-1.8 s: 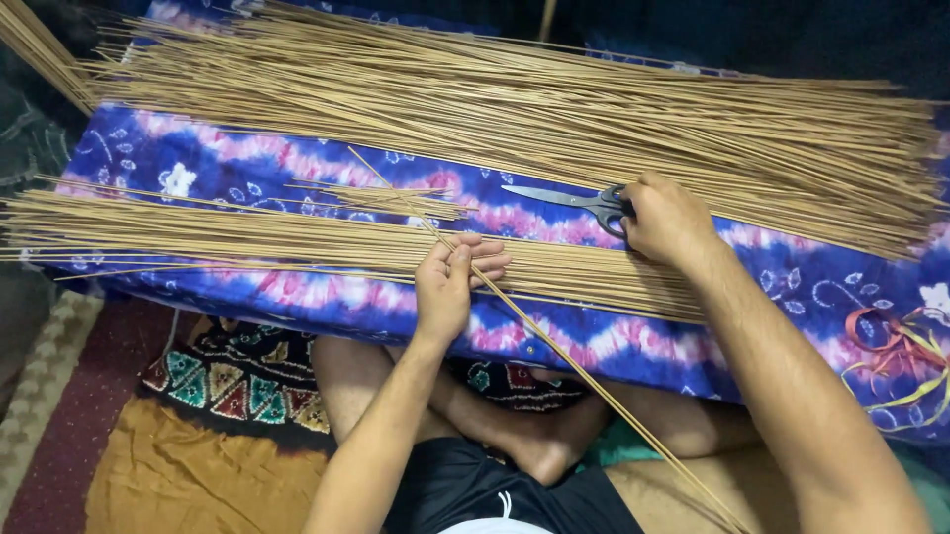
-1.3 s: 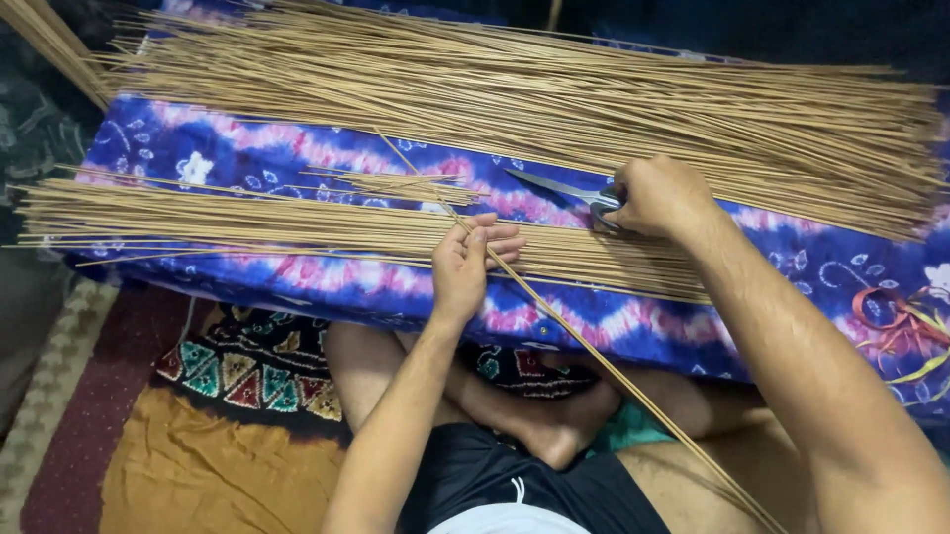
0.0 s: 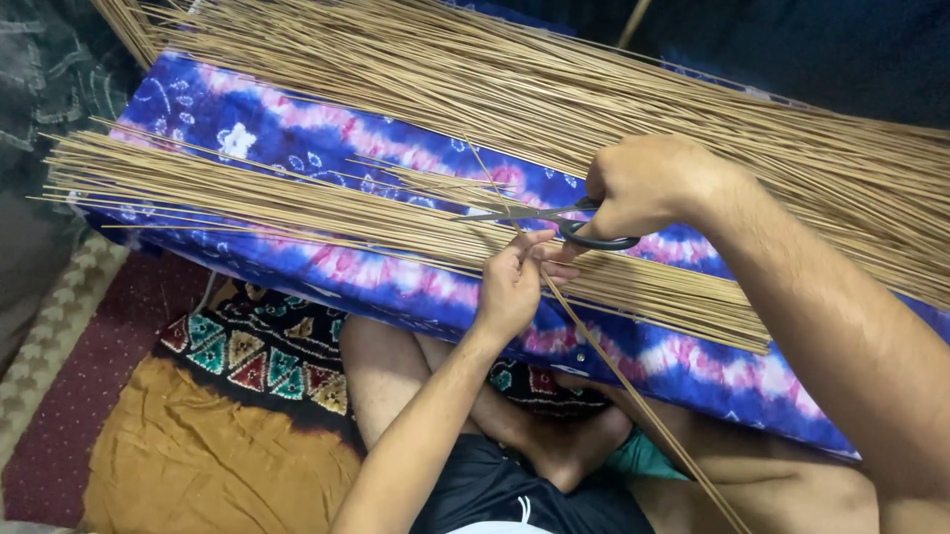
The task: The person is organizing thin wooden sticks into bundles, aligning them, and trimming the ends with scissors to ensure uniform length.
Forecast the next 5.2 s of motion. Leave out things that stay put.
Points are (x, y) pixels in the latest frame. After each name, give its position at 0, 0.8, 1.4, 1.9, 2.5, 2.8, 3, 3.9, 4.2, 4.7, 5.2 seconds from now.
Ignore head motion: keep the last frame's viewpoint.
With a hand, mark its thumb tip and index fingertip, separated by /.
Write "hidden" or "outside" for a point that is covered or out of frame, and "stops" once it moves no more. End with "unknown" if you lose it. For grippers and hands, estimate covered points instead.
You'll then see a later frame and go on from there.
black-handled scissors: (552, 217) (556, 217) (566, 206) (627, 214) (643, 219) stops
few thin wooden sticks: (623, 381) (626, 387) (631, 394) (641, 409) (680, 344) (766, 397) (781, 403) (611, 299) (538, 274) (458, 229) (452, 224)
left hand: (533, 248)/(552, 232) (532, 249)/(551, 236) (534, 250)/(554, 234) (525, 245)/(543, 236) (467, 178)/(478, 161) (566, 246)/(536, 210) (595, 319)/(608, 308) (544, 273)/(549, 275) (564, 283)/(568, 280) (554, 263)/(560, 264) (556, 263)/(554, 266)
right hand: (590, 239)/(615, 229) (595, 238)/(618, 222) (587, 240)/(617, 211) (672, 247)/(676, 227) (658, 321)/(639, 337) (653, 320)/(648, 335) (642, 327)/(631, 328) (716, 330)/(706, 326) (704, 320)/(702, 320) (777, 321)/(768, 309) (755, 315)/(769, 305)

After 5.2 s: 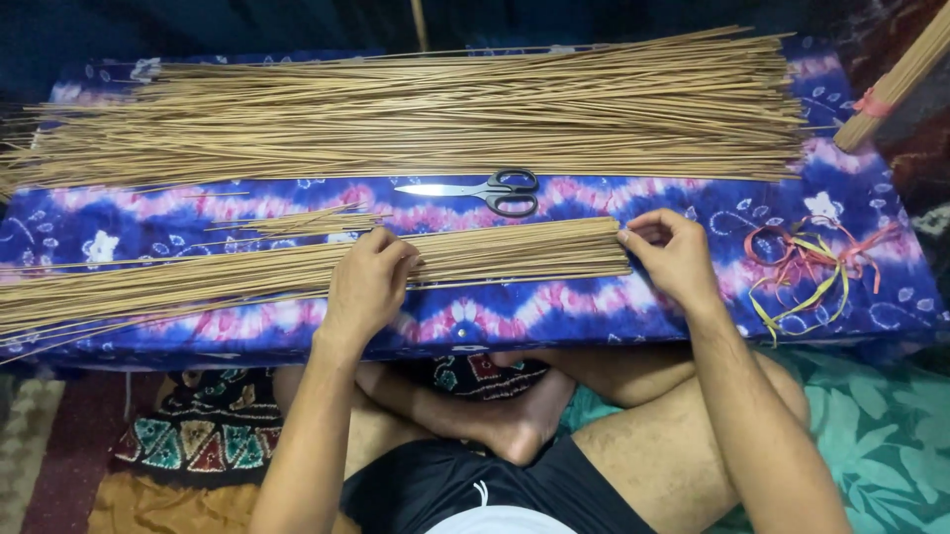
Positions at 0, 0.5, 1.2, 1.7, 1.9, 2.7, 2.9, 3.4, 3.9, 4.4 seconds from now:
left hand: (412, 260)/(412, 263) (410, 260)/(407, 254) (416, 265)/(410, 235) (422, 269)/(415, 240) (422, 267)/(415, 238) (423, 270)/(415, 241) (423, 271)/(415, 244) (416, 209)/(416, 193) (433, 162)/(429, 169) (423, 162)/(422, 168)
right hand: (620, 241)/(629, 228) (616, 243)/(619, 231) (585, 268)/(623, 219) (583, 274)/(619, 220) (581, 273)/(618, 224) (584, 272)/(618, 214) (588, 272)/(622, 214) (546, 216)/(550, 197) (548, 175)/(551, 172) (550, 173)/(554, 167)

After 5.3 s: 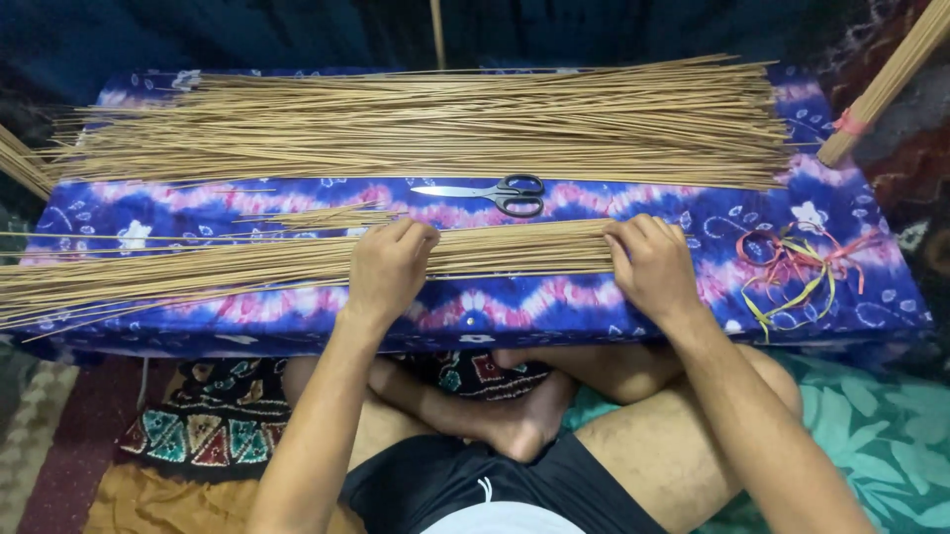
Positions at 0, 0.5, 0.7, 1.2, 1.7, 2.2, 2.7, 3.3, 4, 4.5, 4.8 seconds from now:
few thin wooden sticks: (327, 245) (331, 239) (334, 235) (330, 236) (316, 239) (314, 240) (300, 245) (313, 233) (321, 237) (339, 232) (341, 236)
left hand: (432, 236)/(433, 239) (447, 229)/(447, 231) (440, 227)/(440, 229) (433, 245)/(434, 235) (417, 248)/(418, 240) (422, 250)/(419, 243) (421, 249)/(415, 242) (413, 241)/(410, 231) (465, 231)/(464, 231) (474, 225)/(473, 230) (476, 223)/(474, 227)
right hand: (607, 238)/(605, 233) (615, 227)/(606, 220) (610, 223)/(604, 218) (608, 225)/(606, 221) (603, 227)/(602, 223) (607, 232)/(606, 226) (606, 235)/(603, 228) (605, 233)/(602, 226) (606, 214)/(616, 203) (613, 214)/(632, 194) (618, 216)/(634, 195)

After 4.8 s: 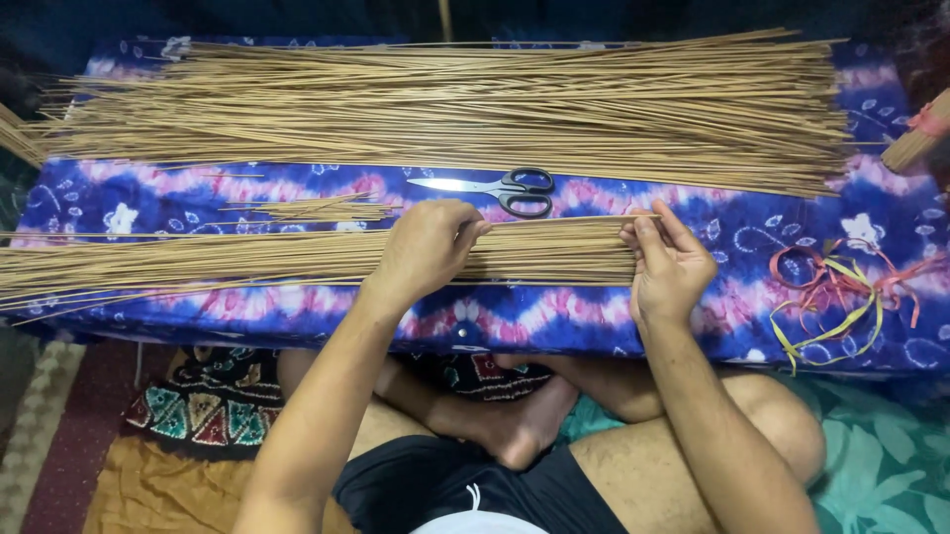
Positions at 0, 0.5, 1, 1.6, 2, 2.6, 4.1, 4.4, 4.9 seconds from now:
few thin wooden sticks: (334, 233) (341, 235) (365, 244) (464, 252) (515, 270) (557, 291) (368, 259) (308, 245) (315, 237)
left hand: (479, 227)/(477, 231) (509, 241)/(501, 245) (416, 250)/(407, 252) (430, 251)/(422, 252) (487, 266)/(479, 264) (468, 269)/(461, 267) (488, 266)/(486, 267) (444, 258)/(441, 254) (471, 241)/(469, 237)
right hand: (642, 224)/(662, 201) (547, 262)/(542, 238) (588, 263)/(583, 257) (577, 268)/(575, 262) (545, 283)/(542, 275) (535, 293)/(532, 285) (551, 276)/(552, 270) (594, 267)/(596, 263) (646, 243)/(637, 232)

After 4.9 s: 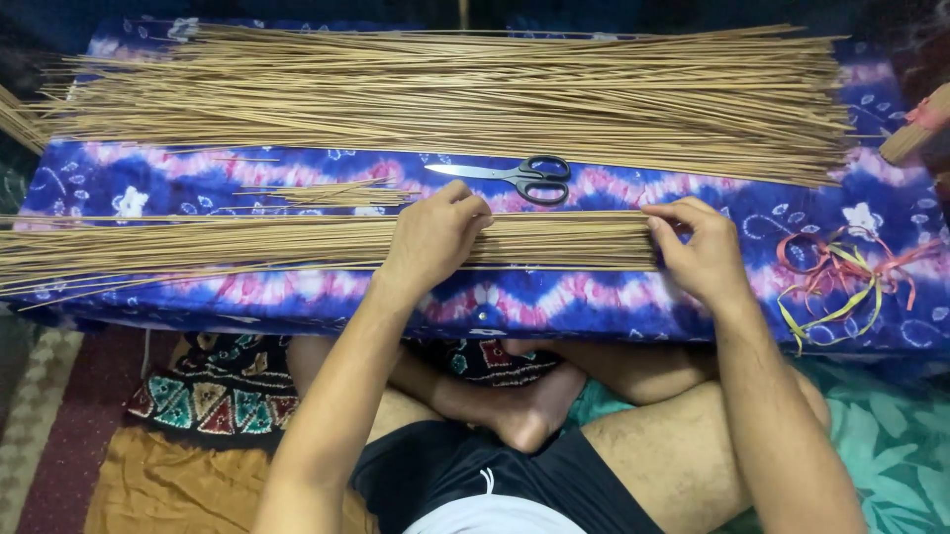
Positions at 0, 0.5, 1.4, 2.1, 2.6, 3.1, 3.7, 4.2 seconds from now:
left hand: (481, 222)/(480, 218) (486, 222)/(485, 217) (484, 224)/(481, 209) (491, 245)/(487, 217) (491, 242)/(488, 217) (489, 245)/(486, 219) (428, 182)/(427, 167) (413, 136)/(408, 141)
right hand: (651, 223)/(643, 213) (650, 220)/(648, 207) (644, 222)/(642, 207) (606, 273)/(646, 205) (604, 281)/(646, 215) (609, 286)/(650, 218) (572, 202)/(579, 164) (522, 178)/(521, 150)

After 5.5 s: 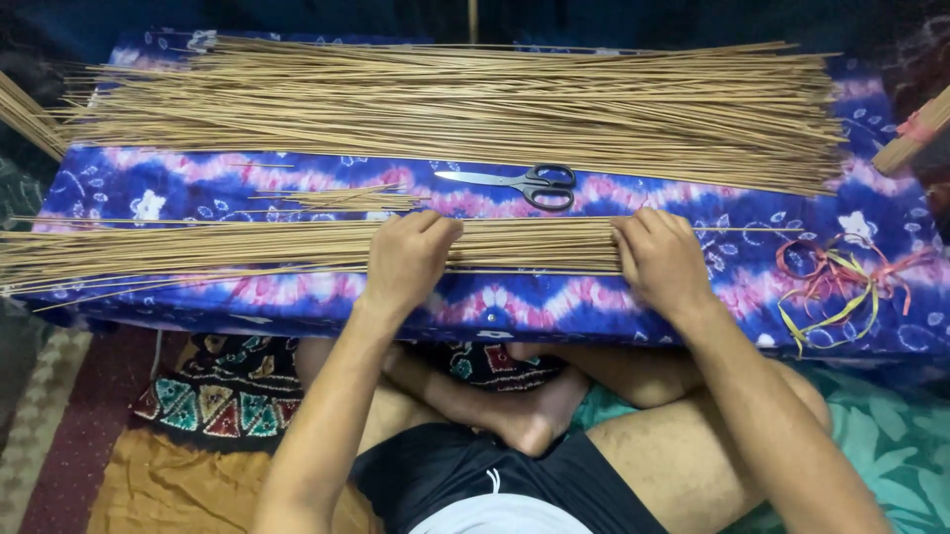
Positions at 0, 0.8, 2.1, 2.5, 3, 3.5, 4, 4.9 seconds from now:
few thin wooden sticks: (475, 221) (356, 226) (343, 225) (354, 223) (354, 223) (351, 226) (356, 219) (344, 196)
left hand: (455, 229)/(456, 232) (461, 233)/(463, 234) (510, 235)/(506, 235) (502, 232)/(499, 230) (498, 239)/(497, 231) (494, 244)/(497, 233) (508, 233)/(510, 228) (531, 222)/(537, 215)
right hand: (616, 234)/(615, 226) (624, 244)/(622, 236) (651, 242)/(644, 228) (654, 240)/(651, 232) (651, 238)/(648, 229) (651, 238)/(648, 230) (666, 240)/(665, 230) (692, 239)/(694, 227)

